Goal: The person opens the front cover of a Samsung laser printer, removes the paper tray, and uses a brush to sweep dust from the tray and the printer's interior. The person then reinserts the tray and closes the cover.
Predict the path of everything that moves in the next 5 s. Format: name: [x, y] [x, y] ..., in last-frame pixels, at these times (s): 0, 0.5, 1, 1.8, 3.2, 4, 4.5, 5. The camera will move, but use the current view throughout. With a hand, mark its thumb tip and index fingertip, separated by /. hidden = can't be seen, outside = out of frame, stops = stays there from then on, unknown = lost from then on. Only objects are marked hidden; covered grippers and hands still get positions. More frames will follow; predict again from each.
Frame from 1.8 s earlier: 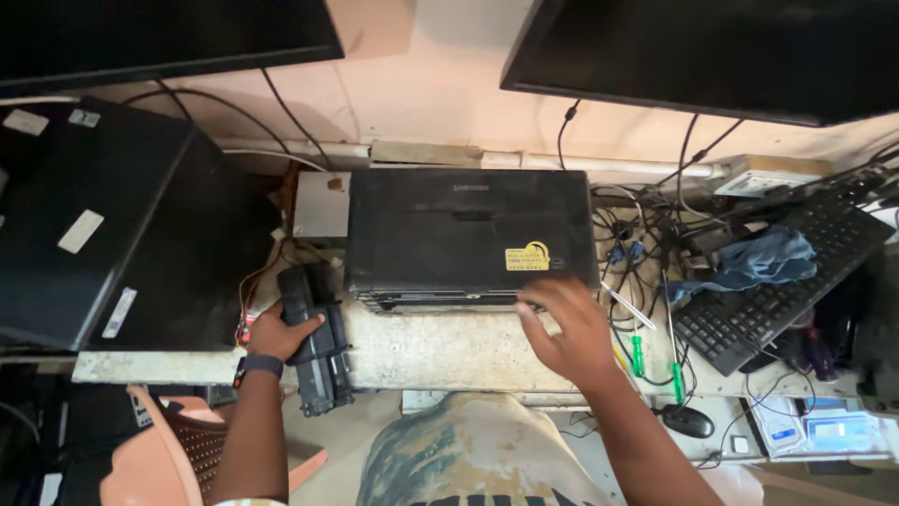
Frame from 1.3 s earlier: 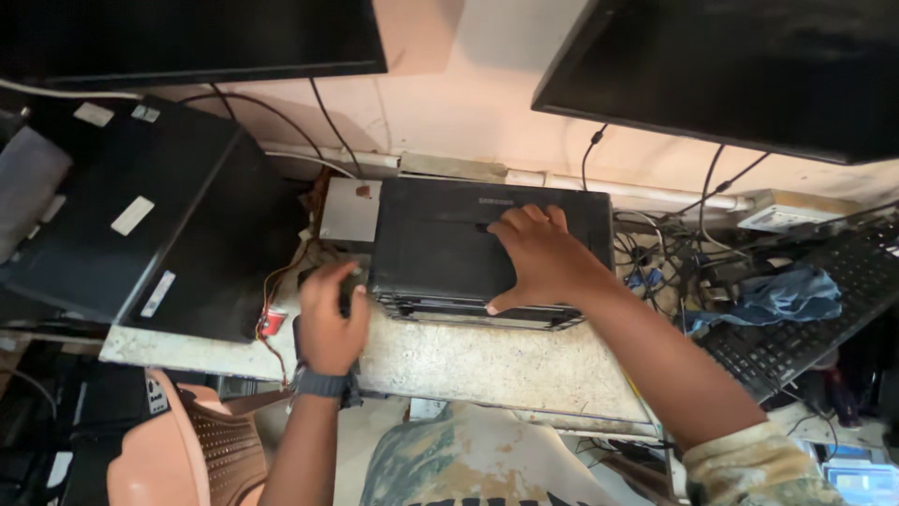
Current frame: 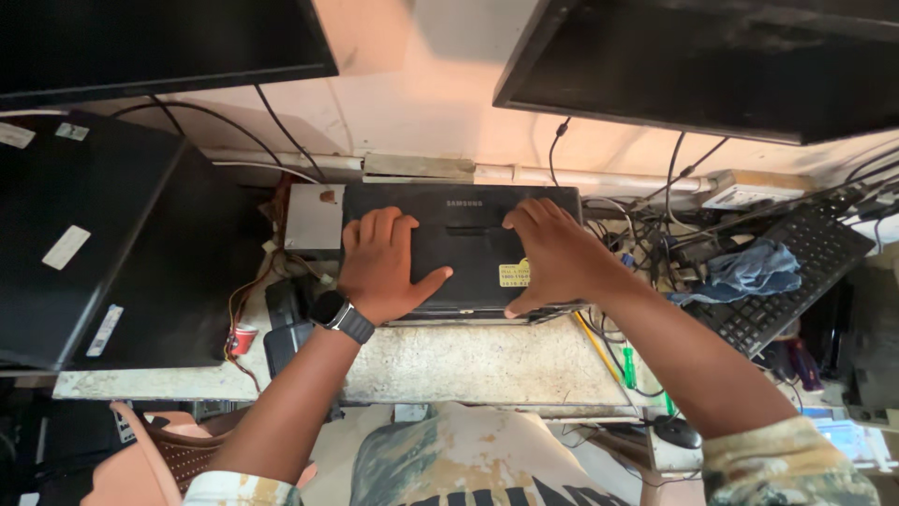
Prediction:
black hinged printer cover: [468, 270] [464, 269] [467, 272] [457, 266] [456, 262] [480, 326] [470, 336] [472, 335]
left hand: [444, 273]/[412, 223] [444, 271]/[409, 222] [440, 267]/[419, 229] [426, 185]/[404, 194] [437, 195]/[423, 190] [398, 356]/[403, 332] [406, 379]/[360, 332] [430, 362]/[457, 392]
right hand: [514, 313]/[509, 227] [514, 312]/[511, 221] [528, 262]/[525, 220] [491, 235]/[499, 200] [432, 290]/[452, 233] [490, 388]/[482, 379] [486, 396]/[486, 379] [475, 320]/[476, 307]

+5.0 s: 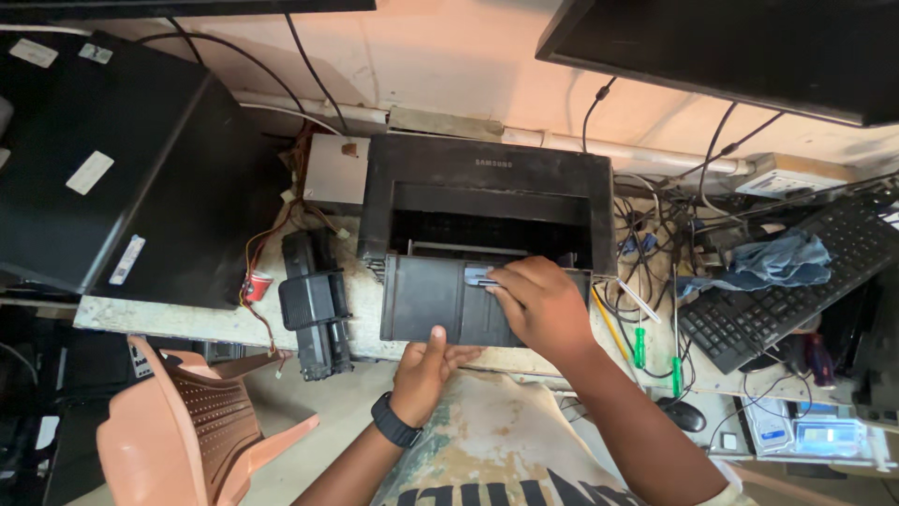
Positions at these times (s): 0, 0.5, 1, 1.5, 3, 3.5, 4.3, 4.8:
small blue-grey plastic paper stopper: [485, 277] [481, 276] [482, 282] [488, 281] [472, 302] [472, 323] [468, 335] [470, 334]
left hand: [438, 327]/[464, 358] [438, 331]/[467, 360] [429, 328]/[437, 371] [440, 326]/[469, 325] [439, 326]/[475, 341] [438, 326]/[470, 336] [439, 327]/[470, 341] [442, 322]/[466, 347]
right hand: [490, 287]/[492, 272] [490, 295]/[485, 281] [497, 307]/[491, 284] [499, 295]/[503, 288] [476, 320]/[473, 308] [477, 342]/[472, 329] [477, 350]/[468, 339] [475, 355]/[481, 336]

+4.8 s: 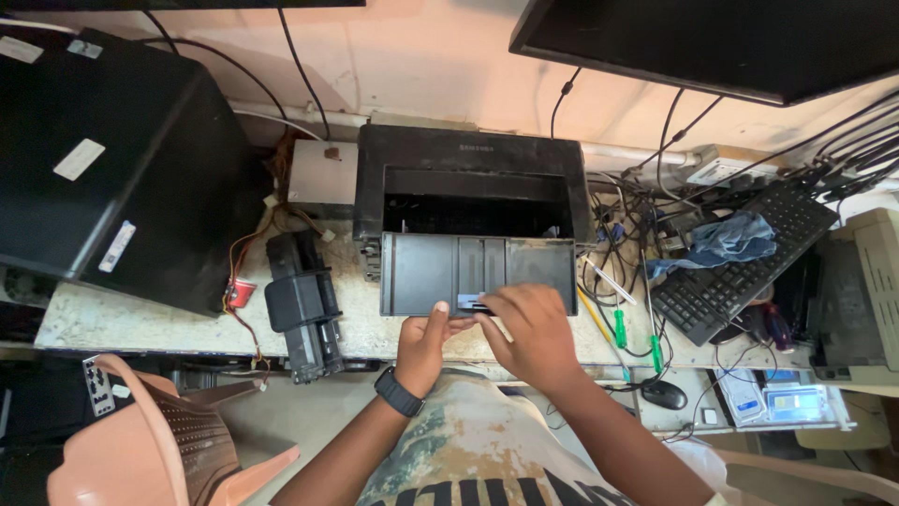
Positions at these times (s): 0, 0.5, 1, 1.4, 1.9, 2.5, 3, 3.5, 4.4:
right hand: [482, 319]/[488, 298] [486, 310]/[486, 297] [482, 307]/[490, 302] [495, 316]/[498, 300] [490, 307]/[498, 306] [488, 314]/[495, 304] [485, 309]/[492, 303] [481, 311]/[488, 302] [444, 304]/[455, 265]

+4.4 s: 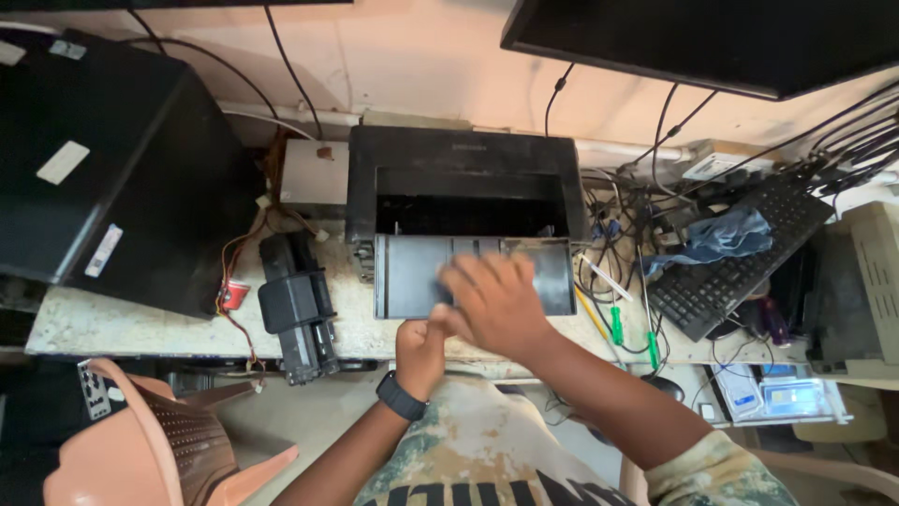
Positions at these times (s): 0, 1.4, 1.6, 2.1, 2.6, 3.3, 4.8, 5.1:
left hand: [443, 306]/[463, 328] [479, 289]/[480, 280] [479, 288]/[479, 273] [478, 288]/[476, 277] [477, 297]/[475, 286] [466, 299]/[474, 293] [470, 344]/[470, 338] [443, 296]/[467, 321]
right hand: [435, 302]/[445, 263] [503, 286]/[511, 282] [504, 282]/[513, 279] [505, 287]/[511, 277] [499, 302]/[501, 286] [488, 299]/[495, 294] [487, 298]/[491, 288] [485, 296]/[489, 286]

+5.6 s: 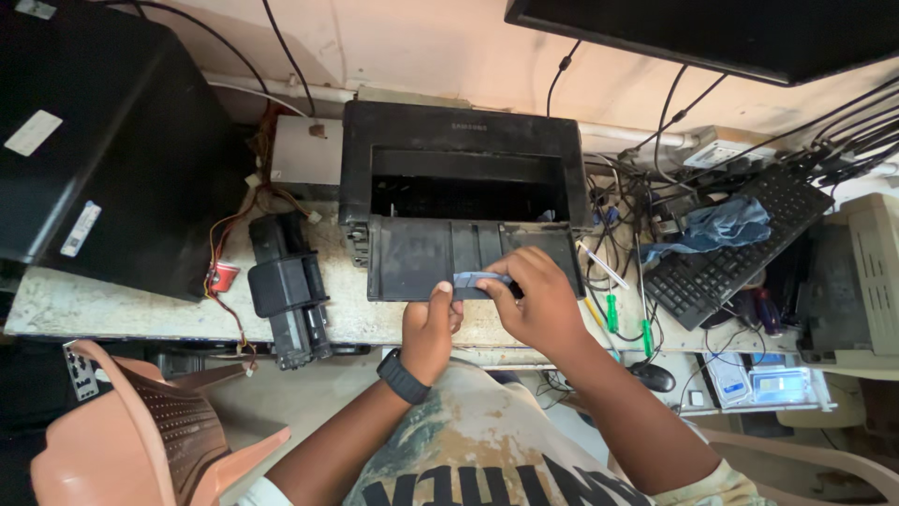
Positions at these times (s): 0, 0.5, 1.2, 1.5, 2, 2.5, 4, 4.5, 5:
left hand: [443, 286]/[458, 313] [446, 287]/[458, 316] [447, 289]/[459, 317] [446, 292]/[457, 319] [438, 296]/[457, 331] [429, 296]/[462, 307] [445, 308]/[462, 315] [459, 313]/[462, 325] [463, 315]/[467, 322]
right hand: [482, 283]/[492, 277] [468, 287]/[480, 283] [493, 289]/[499, 280] [495, 291]/[502, 280] [500, 299]/[503, 284] [493, 306]/[493, 288] [485, 299]/[493, 283] [484, 289]/[500, 279] [485, 288]/[500, 284]

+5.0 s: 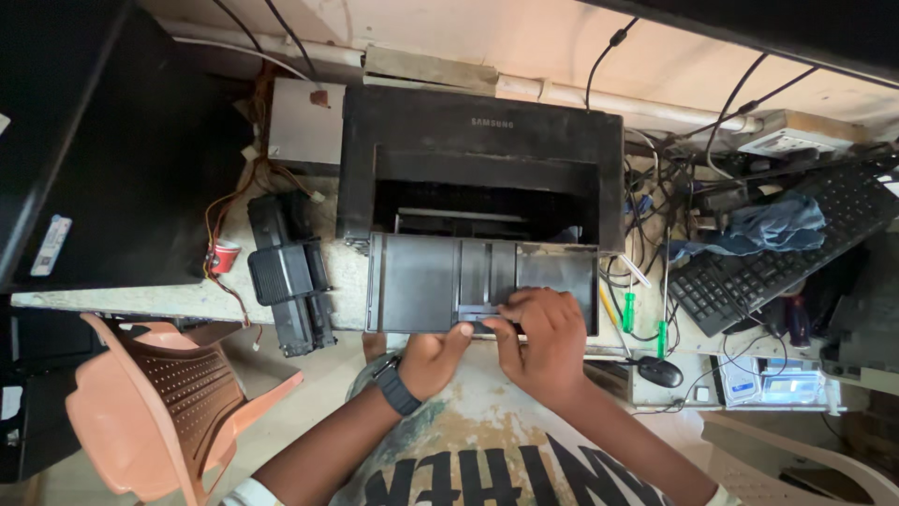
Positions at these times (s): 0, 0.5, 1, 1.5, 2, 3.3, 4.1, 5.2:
small blue-grey plastic paper stopper: [480, 312] [472, 313] [468, 314] [487, 316] [480, 315] [472, 316] [480, 314] [511, 320]
left hand: [467, 328]/[471, 333] [442, 316]/[459, 333] [445, 317]/[454, 339] [445, 320]/[455, 334] [444, 321]/[456, 336] [440, 309]/[452, 332] [464, 334]/[463, 356] [499, 330]/[500, 318]
right hand: [491, 319]/[508, 318] [460, 324]/[475, 312] [468, 323]/[469, 311] [510, 333]/[521, 314] [476, 335]/[500, 314] [457, 328]/[480, 317] [491, 323]/[501, 317] [493, 325]/[482, 344]

